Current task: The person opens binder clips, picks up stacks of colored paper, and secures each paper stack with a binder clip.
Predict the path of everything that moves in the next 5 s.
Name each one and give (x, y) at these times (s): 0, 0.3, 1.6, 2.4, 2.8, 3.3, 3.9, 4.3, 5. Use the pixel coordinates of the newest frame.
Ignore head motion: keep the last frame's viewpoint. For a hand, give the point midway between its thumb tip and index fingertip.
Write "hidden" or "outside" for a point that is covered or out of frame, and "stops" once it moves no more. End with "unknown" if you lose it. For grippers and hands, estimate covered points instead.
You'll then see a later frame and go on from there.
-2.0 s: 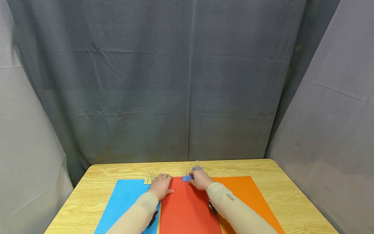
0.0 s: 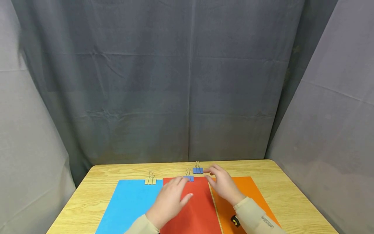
left hand: (197, 186) (199, 189) (204, 193) (206, 196) (210, 198) (218, 204) (227, 216) (229, 223) (229, 228)
right hand: (209, 174) (211, 175) (219, 180) (218, 179) (217, 175) (216, 168) (214, 166) (212, 166) (210, 165)

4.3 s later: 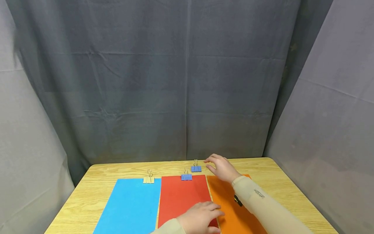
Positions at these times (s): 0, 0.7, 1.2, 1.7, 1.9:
right hand: (210, 164) (208, 164) (207, 163) (204, 162) (202, 162)

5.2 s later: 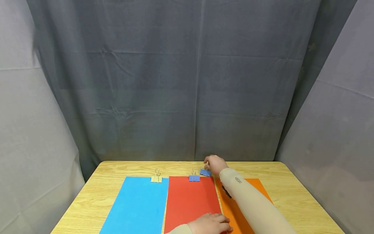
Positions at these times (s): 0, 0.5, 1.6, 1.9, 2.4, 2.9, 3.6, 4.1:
right hand: (210, 164) (211, 165) (213, 171) (212, 171) (212, 169) (212, 171) (213, 169) (216, 167)

